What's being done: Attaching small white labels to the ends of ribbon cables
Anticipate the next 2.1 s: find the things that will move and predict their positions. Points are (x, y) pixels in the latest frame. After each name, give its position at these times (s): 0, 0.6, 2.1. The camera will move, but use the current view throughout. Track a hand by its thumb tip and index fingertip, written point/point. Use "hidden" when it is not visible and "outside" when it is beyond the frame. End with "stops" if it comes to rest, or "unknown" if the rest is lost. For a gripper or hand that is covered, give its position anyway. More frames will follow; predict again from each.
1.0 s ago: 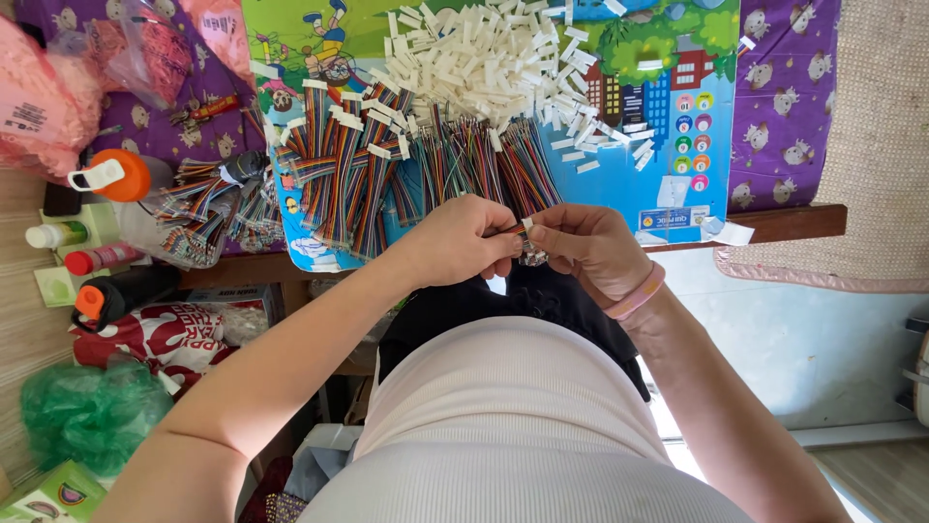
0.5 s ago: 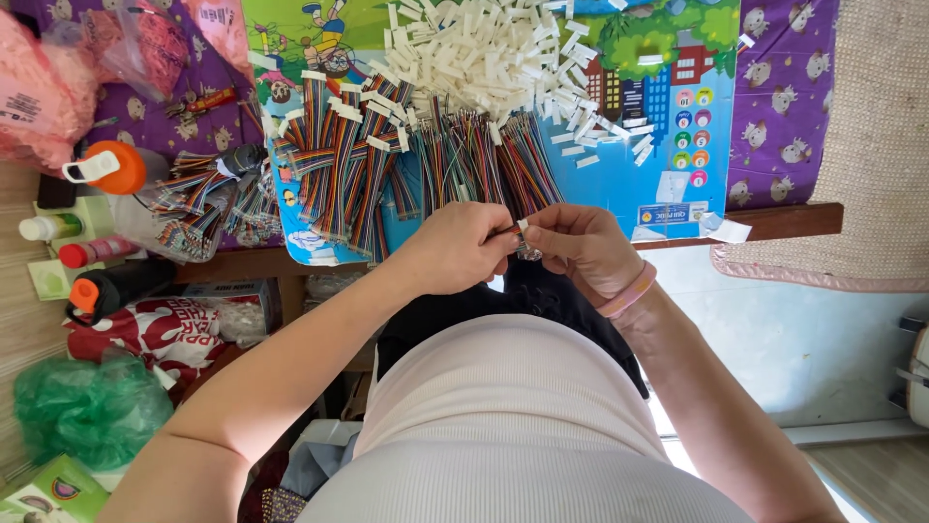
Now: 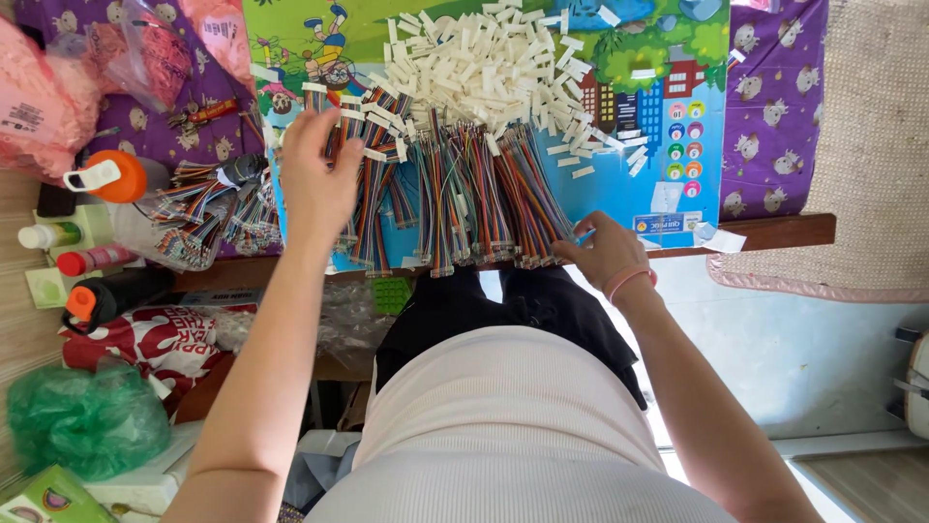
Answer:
rainbow ribbon cable: hidden (553, 215) (514, 254)
left hand: (356, 135)/(340, 109) (554, 240)/(561, 235) (553, 212)/(557, 215)
right hand: (549, 248)/(576, 240) (575, 238)/(573, 249) (557, 173)/(545, 183)

